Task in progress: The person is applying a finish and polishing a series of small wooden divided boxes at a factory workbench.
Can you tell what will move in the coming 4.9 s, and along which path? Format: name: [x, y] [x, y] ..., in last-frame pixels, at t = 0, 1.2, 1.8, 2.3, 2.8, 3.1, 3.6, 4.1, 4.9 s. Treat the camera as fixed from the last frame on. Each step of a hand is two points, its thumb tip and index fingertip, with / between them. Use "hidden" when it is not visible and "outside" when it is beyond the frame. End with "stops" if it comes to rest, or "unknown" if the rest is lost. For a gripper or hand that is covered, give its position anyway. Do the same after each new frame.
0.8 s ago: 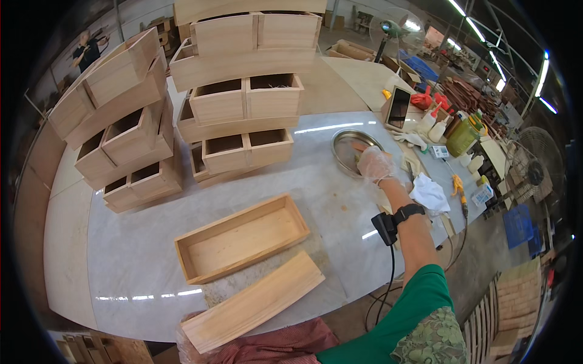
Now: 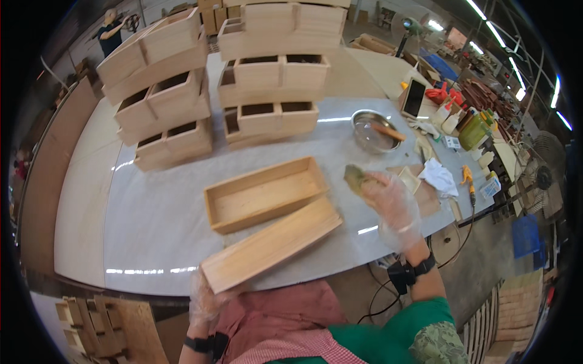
long wooden box: [271, 245] [274, 238] [267, 243] [272, 240] [270, 243] [267, 245] [272, 243] [251, 246] [292, 196]
small green polishing cloth: [355, 179] [354, 200] [288, 201] [285, 211] [234, 240] [231, 279] [301, 236] [333, 189] [273, 186]
left hand: [243, 287]/[220, 263] [249, 280]/[223, 254] [250, 282]/[225, 255] [248, 280]/[225, 254] [253, 283]/[230, 249] [247, 283]/[231, 254] [251, 283]/[229, 251] [251, 292]/[204, 236] [314, 239]/[284, 196]
right hand: [362, 192]/[359, 176] [353, 215]/[353, 207] [294, 222]/[291, 211] [286, 233]/[288, 229] [245, 252]/[242, 242] [240, 285]/[229, 275] [307, 248]/[302, 234] [334, 214]/[331, 189] [305, 209]/[295, 198]

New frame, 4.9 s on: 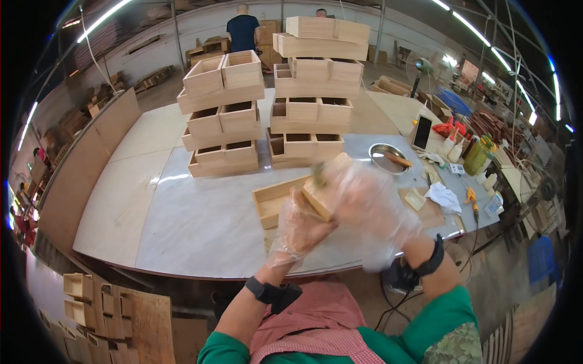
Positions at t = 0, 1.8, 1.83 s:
long wooden box: [328, 187] [348, 192] [345, 189]
small green polishing cloth: [319, 174] [357, 158] [357, 165]
left hand: [341, 217]/[323, 187] [355, 216]/[336, 191] [354, 213]/[334, 189]
right hand: [337, 190]/[331, 182] [362, 180]/[361, 167] [361, 186]/[359, 172]

